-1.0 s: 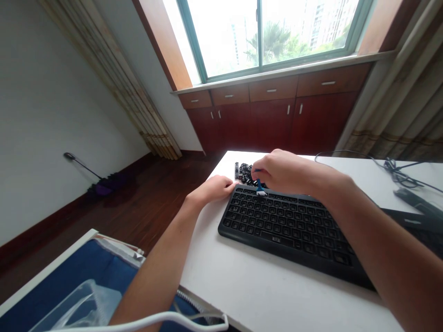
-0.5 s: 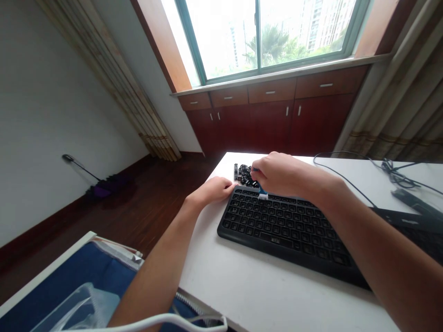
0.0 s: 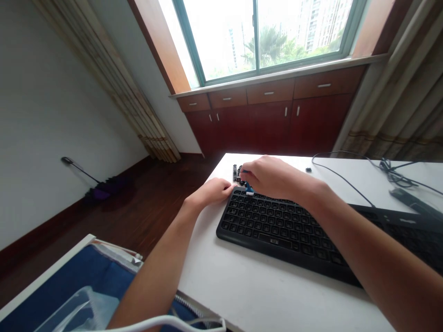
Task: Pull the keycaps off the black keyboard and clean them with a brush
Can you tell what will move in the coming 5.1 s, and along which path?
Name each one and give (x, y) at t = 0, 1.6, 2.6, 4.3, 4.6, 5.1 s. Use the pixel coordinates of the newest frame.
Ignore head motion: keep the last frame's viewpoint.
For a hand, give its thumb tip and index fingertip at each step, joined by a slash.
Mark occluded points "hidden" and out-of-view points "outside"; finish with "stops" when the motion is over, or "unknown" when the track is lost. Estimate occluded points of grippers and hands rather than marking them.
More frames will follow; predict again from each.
small blue cleaning brush: (248, 186) (234, 183) (239, 185) (245, 193) (246, 187) (250, 184)
right hand: (247, 175)/(250, 184) (234, 183)/(244, 193) (238, 180)/(239, 188) (240, 187)/(251, 196) (243, 177)/(248, 186) (250, 171)/(255, 179)

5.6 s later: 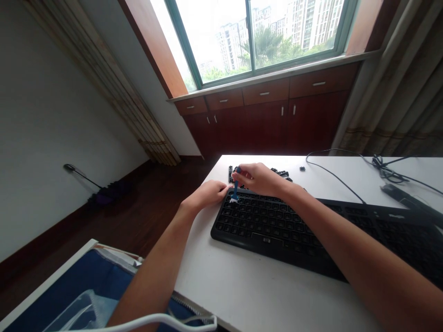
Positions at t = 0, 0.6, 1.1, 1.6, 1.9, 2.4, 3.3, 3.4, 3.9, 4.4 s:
small blue cleaning brush: (236, 186) (238, 182) (250, 194) (230, 185) (245, 185) (245, 186) (244, 184) (245, 183) (243, 185) (246, 189)
right hand: (234, 177)/(240, 183) (234, 174)/(241, 180) (240, 184)/(244, 185) (232, 179)/(237, 185) (240, 178)/(249, 184) (241, 180)/(250, 185) (239, 178)/(249, 181) (239, 178)/(248, 180) (237, 179)/(247, 179) (240, 183)/(247, 186)

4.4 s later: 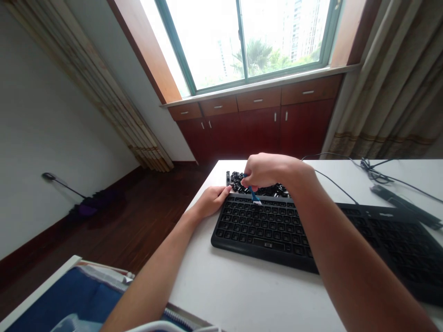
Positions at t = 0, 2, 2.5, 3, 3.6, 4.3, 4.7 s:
small blue cleaning brush: (253, 193) (248, 193) (249, 192) (244, 194) (229, 193) (235, 164) (226, 181)
left hand: (232, 188)/(230, 200) (234, 189)/(228, 201) (234, 189)/(229, 200) (221, 180)/(222, 193) (219, 214)/(206, 206) (229, 217)/(213, 207) (229, 217)/(214, 207)
right hand: (247, 186)/(254, 189) (242, 186)/(243, 187) (240, 186)/(243, 186) (234, 185)/(238, 186) (224, 182)/(230, 191) (236, 167)/(238, 172) (228, 174)/(231, 182)

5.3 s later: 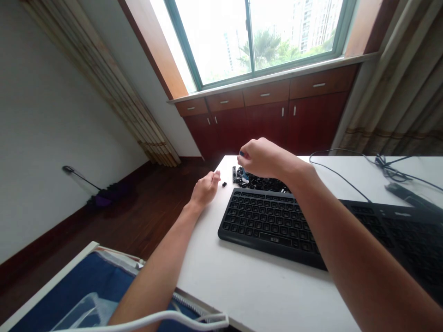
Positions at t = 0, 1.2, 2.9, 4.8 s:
small blue cleaning brush: (244, 172) (245, 186) (267, 190) (253, 191)
left hand: (219, 172)/(220, 183) (240, 205)/(220, 203) (239, 205)/(220, 203) (243, 206)/(224, 203)
right hand: (241, 159)/(245, 166) (249, 176)/(251, 182) (263, 181)/(265, 181) (239, 181)/(240, 180)

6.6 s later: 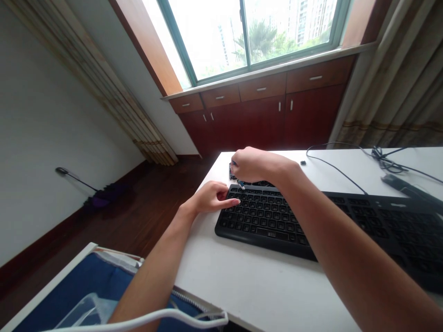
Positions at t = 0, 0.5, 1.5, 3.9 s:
small blue cleaning brush: (239, 182) (230, 175) (227, 186) (263, 190)
left hand: (238, 203)/(218, 201) (237, 203)/(218, 201) (234, 212)/(217, 203) (234, 211)/(214, 202)
right hand: (235, 173)/(236, 177) (236, 172)/(232, 175) (229, 181)/(227, 185) (258, 183)/(259, 183)

